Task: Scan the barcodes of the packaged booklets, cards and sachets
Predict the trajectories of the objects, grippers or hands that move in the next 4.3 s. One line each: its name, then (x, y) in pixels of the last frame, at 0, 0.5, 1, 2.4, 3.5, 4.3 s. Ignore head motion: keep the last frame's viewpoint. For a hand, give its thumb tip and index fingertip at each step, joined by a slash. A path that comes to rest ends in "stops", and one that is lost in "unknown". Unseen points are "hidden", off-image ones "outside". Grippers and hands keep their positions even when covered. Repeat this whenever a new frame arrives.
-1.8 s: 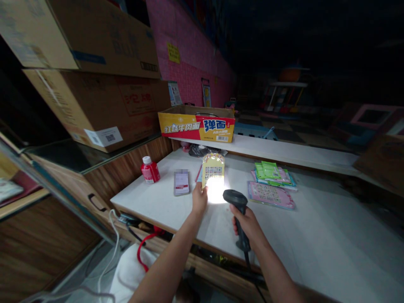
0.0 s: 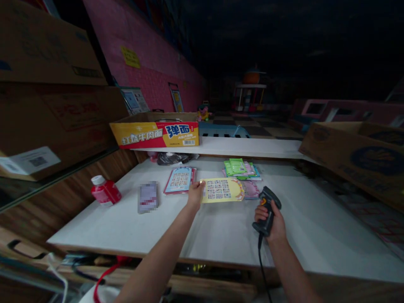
black handheld barcode scanner: (268, 208) (267, 207) (268, 210) (240, 213) (227, 214) (278, 209)
yellow packaged sticker card: (222, 190) (237, 188) (242, 190) stops
blue packaged sticker card: (180, 179) (180, 179) (180, 179) (183, 181) (182, 182) (223, 187)
left hand: (206, 180)/(208, 185) (228, 198)/(224, 189) (202, 186)/(201, 183) (180, 195)/(179, 196) (179, 196)/(179, 195) (210, 177)/(208, 181)
right hand: (269, 200)/(266, 206) (269, 199)/(264, 203) (267, 203)/(265, 204) (232, 208)/(232, 211) (219, 206)/(221, 211) (278, 202)/(275, 204)

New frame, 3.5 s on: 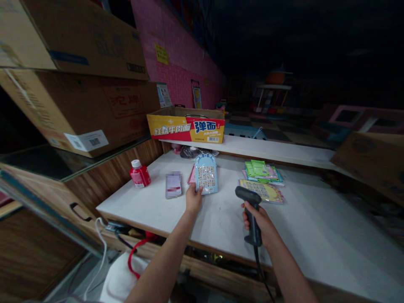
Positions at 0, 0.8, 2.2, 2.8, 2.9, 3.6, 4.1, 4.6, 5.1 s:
black handheld barcode scanner: (251, 210) (303, 215) (302, 217) (300, 216) (297, 215) (236, 211) (233, 209) (279, 209) (303, 217)
blue packaged sticker card: (206, 174) (245, 184) (260, 191) stops
pink packaged sticker card: (193, 175) (193, 175) (201, 174) (204, 180) (207, 181) (207, 173) (207, 173) (205, 172) (229, 181)
left hand: (202, 187)/(202, 186) (234, 173)/(230, 177) (208, 187)/(204, 181) (204, 188)/(198, 186) (207, 190)/(204, 188) (201, 189)/(202, 185) (202, 190)/(202, 186) (204, 185)/(200, 181) (212, 179)/(207, 179)
right hand: (244, 201)/(243, 206) (305, 208)/(300, 209) (301, 212)/(297, 211) (299, 212)/(296, 211) (295, 208)/(290, 209) (225, 207)/(230, 211) (222, 204)/(228, 210) (276, 200)/(272, 203) (304, 211)/(298, 210)

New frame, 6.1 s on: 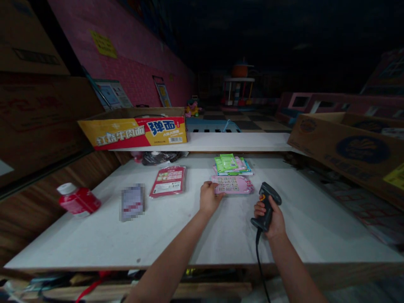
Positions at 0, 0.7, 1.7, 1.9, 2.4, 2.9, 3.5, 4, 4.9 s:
black handheld barcode scanner: (268, 205) (269, 206) (253, 209) (227, 216) (208, 216) (222, 213) (279, 204) stops
pink packaged sticker card: (232, 184) (227, 192) (227, 192) (227, 192) (227, 192) (227, 192) (227, 192) (227, 192) hidden
red packaged card: (169, 181) (175, 183) (182, 179) (184, 178) (183, 178) (182, 178) (205, 186) (225, 191) (232, 188)
left hand: (224, 194)/(219, 185) (182, 199)/(177, 190) unknown
right hand: (267, 197)/(264, 198) (266, 202)/(264, 201) (246, 203)/(245, 204) (216, 213)/(220, 215) (197, 210)/(205, 219) (215, 205)/(217, 210) (278, 200)/(276, 200) (275, 197)/(272, 197) (276, 197)/(273, 197)

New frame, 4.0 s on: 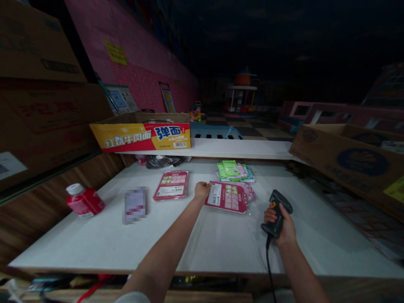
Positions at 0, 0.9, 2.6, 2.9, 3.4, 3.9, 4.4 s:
black handheld barcode scanner: (278, 210) (278, 211) (279, 209) (278, 211) (239, 221) (218, 224) (261, 216)
red packaged card: (172, 185) (172, 185) (171, 182) (181, 180) (185, 181) stops
left hand: (214, 181)/(211, 183) (229, 207)/(220, 191) (166, 190)/(155, 195) (179, 194)/(176, 193) unknown
right hand: (277, 205)/(274, 205) (278, 205)/(275, 205) (279, 200)/(275, 204) (276, 201)/(273, 205) (228, 214)/(234, 222) (208, 221)/(213, 228) (256, 205)/(254, 211)

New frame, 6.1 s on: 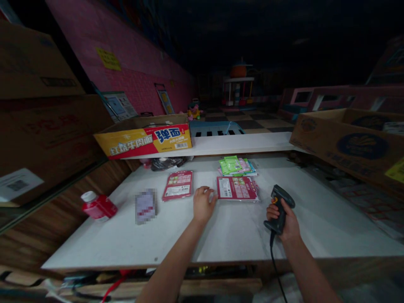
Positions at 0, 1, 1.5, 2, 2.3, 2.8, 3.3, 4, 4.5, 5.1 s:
black handheld barcode scanner: (280, 207) (280, 208) (261, 207) (226, 215) (229, 215) (276, 205) (284, 206) (282, 205) (283, 207) (283, 208)
red packaged card: (178, 185) (179, 186) (190, 180) (192, 181) (190, 180) (192, 183) (228, 189) (238, 186) (237, 190) (237, 190)
red packaged card: hidden hidden (176, 185) (176, 185) (176, 185) (176, 185) (176, 185) (176, 185) (176, 185) (184, 188)
left hand: (215, 195)/(214, 191) (178, 193)/(170, 192) (189, 192)/(187, 191) (188, 195)/(188, 191) (188, 195)/(188, 190) (190, 195)/(185, 190) (214, 177)/(212, 182) (233, 200)/(230, 191) (197, 189)/(197, 185) (184, 196)/(172, 192)
right hand: (279, 201)/(276, 201) (277, 203)/(276, 204) (254, 201)/(255, 206) (216, 210)/(221, 217) (219, 210)/(224, 216) (271, 196)/(271, 201) (283, 200)/(281, 203) (283, 199)/(280, 201) (282, 201)/(280, 203) (282, 204)/(280, 203)

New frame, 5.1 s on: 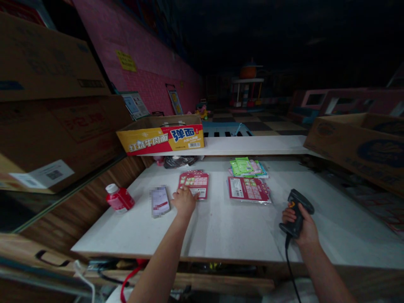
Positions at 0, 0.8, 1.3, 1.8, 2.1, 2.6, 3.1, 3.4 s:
black handheld barcode scanner: (297, 210) (285, 209) (239, 216) (253, 213) (287, 208) (298, 212) (298, 210) (297, 209)
red packaged card: (194, 185) (204, 178) (203, 179) (203, 181) (203, 183) (228, 182) (247, 188) (250, 188)
left hand: (197, 193)/(186, 188) (199, 189)/(198, 189) unknown
right hand: (296, 206)/(293, 205) (280, 202)/(278, 205) (230, 214)/(235, 219) (245, 207)/(247, 213) (281, 200)/(280, 205) (299, 205)/(295, 207) stops

